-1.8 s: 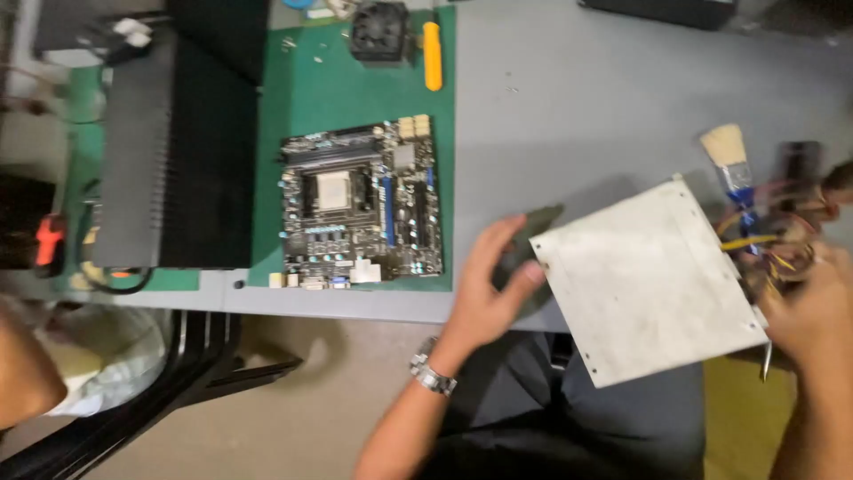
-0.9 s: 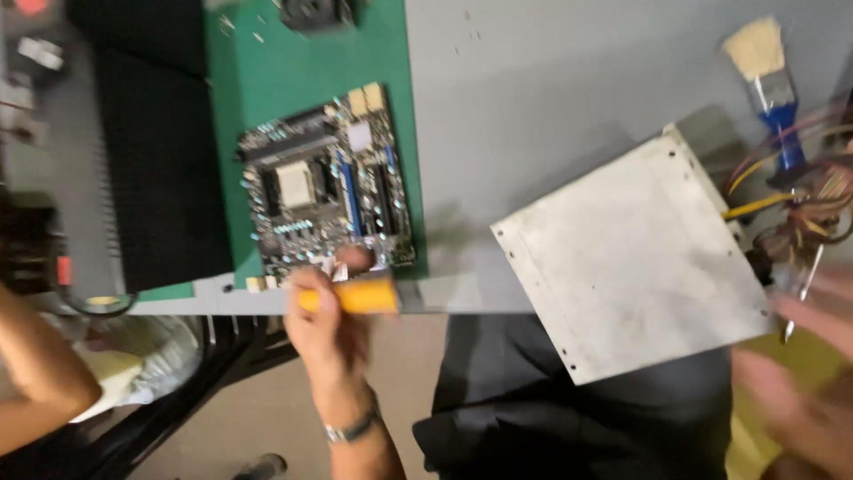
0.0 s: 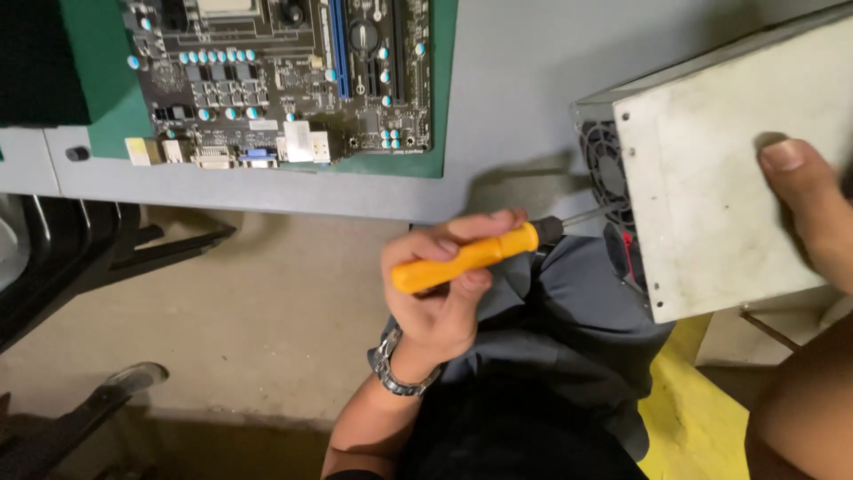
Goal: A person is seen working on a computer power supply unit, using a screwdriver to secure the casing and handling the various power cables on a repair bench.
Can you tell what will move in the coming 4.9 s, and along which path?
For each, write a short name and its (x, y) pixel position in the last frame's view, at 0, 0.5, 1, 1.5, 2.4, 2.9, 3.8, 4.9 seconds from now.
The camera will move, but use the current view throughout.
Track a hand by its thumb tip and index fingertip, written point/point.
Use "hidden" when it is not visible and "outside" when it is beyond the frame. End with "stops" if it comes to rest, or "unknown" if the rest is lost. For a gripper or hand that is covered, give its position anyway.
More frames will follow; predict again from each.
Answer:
grey metal power supply unit with cables: (730, 173) (735, 164) (738, 176) (728, 175) (716, 169) (705, 175) (726, 177) (716, 150)
yellow-handled screwdriver: (490, 251) (505, 304) (564, 379) (666, 388) (688, 382) (671, 381) (384, 430) outside
left hand: (470, 274)/(451, 254) (514, 308)/(506, 273) (609, 363)/(596, 340) (677, 376)/(697, 391) (666, 366)/(729, 388) (670, 365)/(704, 395) outside/(431, 413) (752, 291)/(720, 132)
right hand: (772, 144)/(742, 171) (777, 140)/outside (781, 154)/outside (763, 161)/outside (732, 173)/outside (635, 201)/outside (819, 255)/outside (703, 256)/(793, 209)

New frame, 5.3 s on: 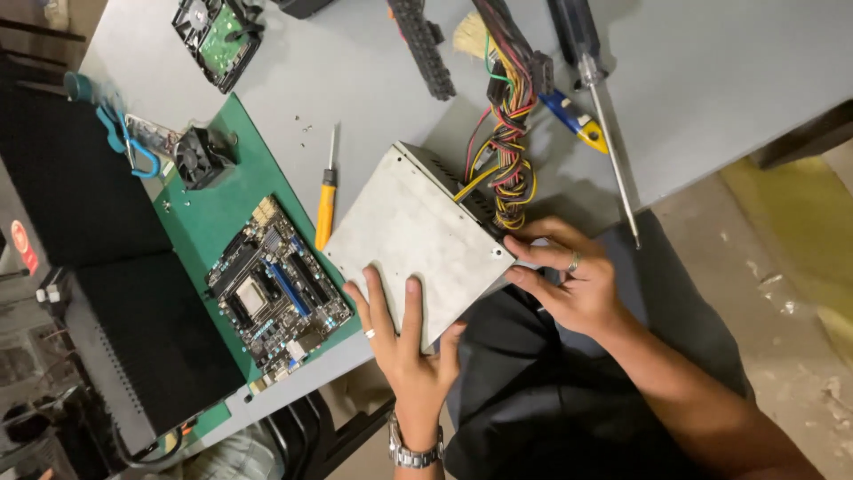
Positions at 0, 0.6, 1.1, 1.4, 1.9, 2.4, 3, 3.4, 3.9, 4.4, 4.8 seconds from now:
grey metal power supply unit with cables: (418, 243) (420, 240) (422, 242) (433, 259) (440, 277) (468, 304) (446, 301) (460, 269) (457, 243) (389, 281) (388, 289)
left hand: (460, 321)/(416, 278) (462, 326)/(414, 279) (304, 249)/(329, 212) (310, 240)/(358, 230) (354, 193)/(395, 181) (351, 234)/(389, 230) (353, 301)/(363, 250) (371, 285)/(381, 257) (382, 264)/(386, 247) (365, 281)/(376, 261) (364, 276)/(372, 256)
right hand: (510, 268)/(511, 241) (494, 308)/(511, 253) (493, 279)/(537, 219) (510, 271)/(545, 204) (521, 225)/(543, 175) (552, 226)/(563, 201) (436, 260)/(416, 224) (366, 308)/(351, 281) (373, 293)/(368, 277) (359, 286)/(359, 283) (362, 279)/(362, 275)

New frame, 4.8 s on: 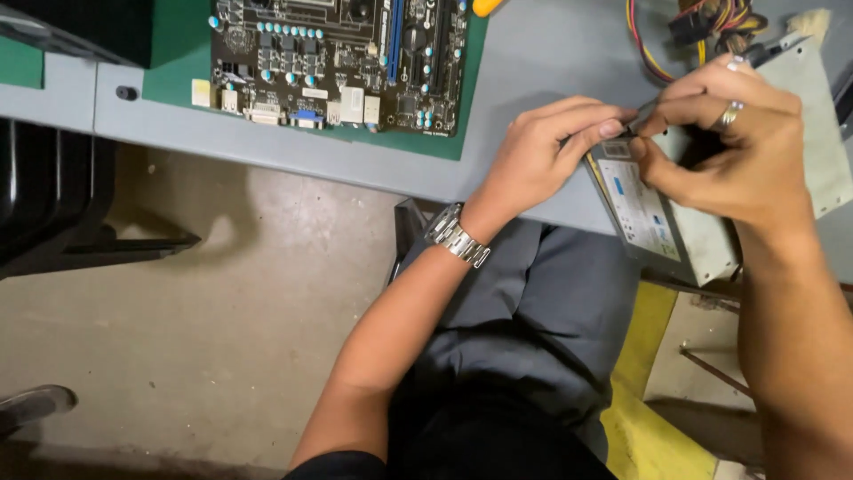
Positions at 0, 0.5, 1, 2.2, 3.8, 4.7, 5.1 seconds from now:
grey metal power supply unit with cables: (713, 173) (692, 181) (684, 195) (700, 188) (673, 127) (670, 109) (655, 101)
left hand: (613, 129)/(629, 118) (614, 138)/(629, 110) (643, 130)/(660, 115) (598, 133)/(648, 118) (558, 139)/(607, 85) (584, 154)/(625, 118) (581, 150)/(617, 113)
right hand: (624, 131)/(645, 129) (613, 133)/(645, 108) (643, 102)/(677, 115) (644, 107)/(672, 125) (697, 166)/(707, 115) (674, 152)/(684, 130) (653, 142)/(641, 132)

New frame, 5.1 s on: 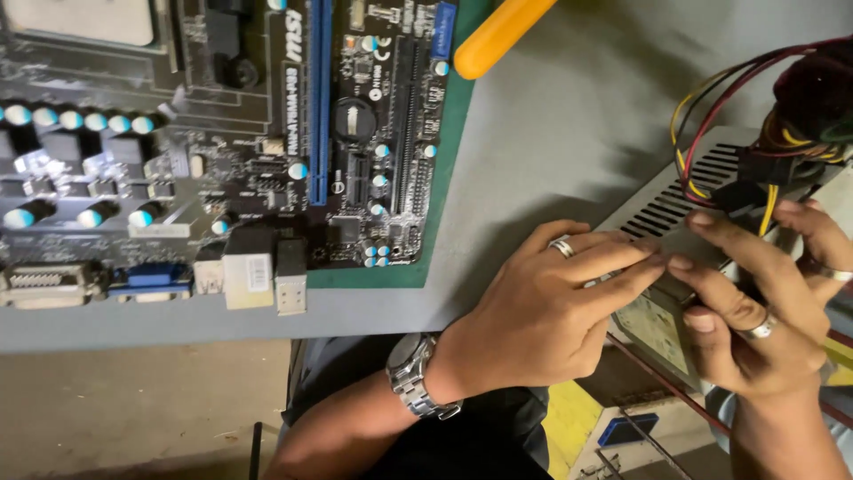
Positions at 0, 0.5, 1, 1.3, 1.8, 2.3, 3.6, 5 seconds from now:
grey metal power supply unit with cables: (713, 253) (730, 273) outside (814, 300) (713, 315) (672, 310) (676, 352) (628, 271)
left hand: (605, 293)/(663, 263) (694, 347)/(674, 279) (753, 354)/(710, 273) (734, 332)/(714, 263) (728, 268)/(693, 217) (698, 239)/(673, 215) (687, 327)/(676, 254) (683, 478)/(675, 359)
right hand: (703, 311)/(672, 265) (707, 313)/(669, 262) outside/(832, 294) outside (776, 254)/(797, 210) (730, 236)/(733, 214) (709, 320)/(703, 267) (717, 258)/(739, 216)

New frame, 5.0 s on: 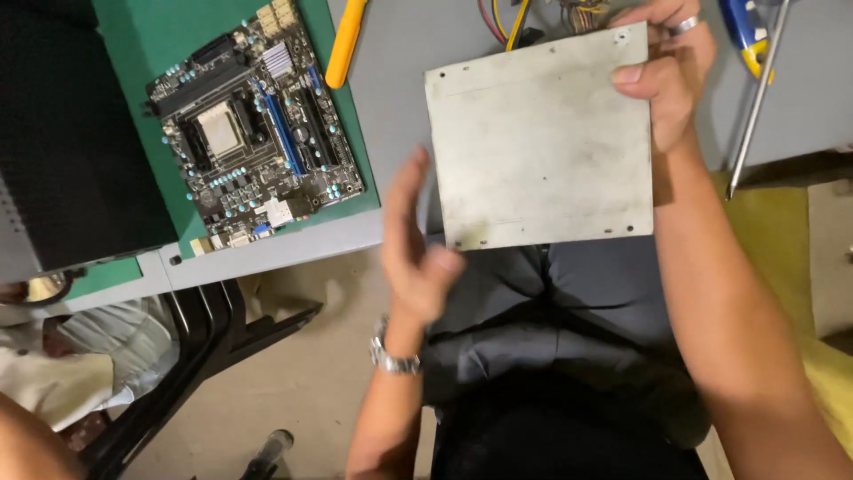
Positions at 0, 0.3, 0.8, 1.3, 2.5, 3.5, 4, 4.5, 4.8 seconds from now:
grey metal power supply unit with cables: (541, 144) (541, 140) (543, 142) (552, 153) (556, 204) (554, 198) (568, 165) (537, 129) (539, 120)
left hand: (453, 253)/(415, 169) (474, 244)/(447, 196) (492, 250)/(451, 199) (462, 120)/(446, 63) (435, 147)/(435, 130) (450, 147)/(442, 127) (449, 127)/(436, 119) (428, 144)/(414, 139) (426, 143)/(409, 138)
right hand: (626, 82)/(629, 30) (627, 71)/(625, 31) (627, 75)/(626, 25) (640, 84)/(646, 35) (663, 138)/(646, 121) (645, 99)/(653, 84) (641, 41)/(646, 24) (669, 183)/(723, 127) (538, 249)/(705, 127)

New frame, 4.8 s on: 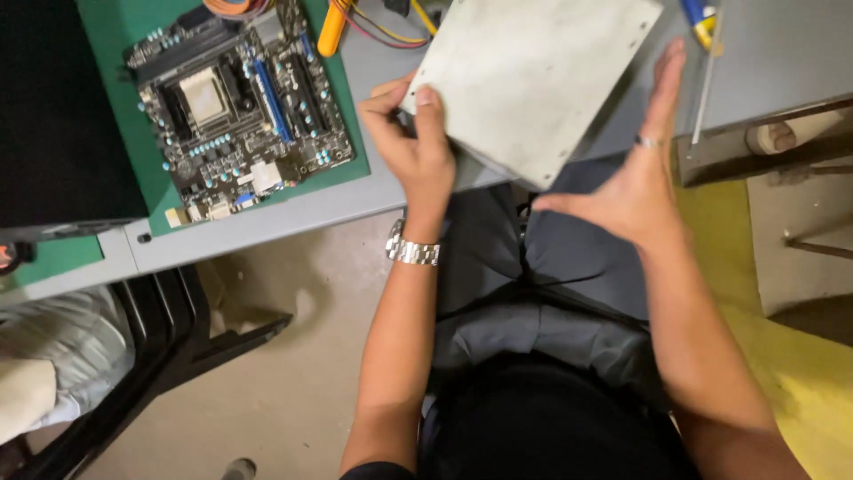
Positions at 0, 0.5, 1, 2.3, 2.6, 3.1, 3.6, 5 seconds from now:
grey metal power supply unit with cables: (530, 72) (532, 80) (526, 85) (512, 99) (514, 98) (511, 98) (524, 76) (555, 80)
left hand: (424, 94)/(407, 91) (412, 80)/(399, 77) (413, 67)/(405, 60) (411, 56)/(405, 40) (413, 56)/(407, 39) (400, 113)/(381, 71) (510, 178)/(414, 110) (471, 106)/(457, 80)
right hand: (528, 207)/(677, 70) (481, 198)/(636, 101) (463, 200)/(600, 125) (472, 209)/(558, 165) (491, 201)/(563, 166) (584, 175)/(630, 133) (619, 112)/(636, 58) (599, 137)/(599, 147)

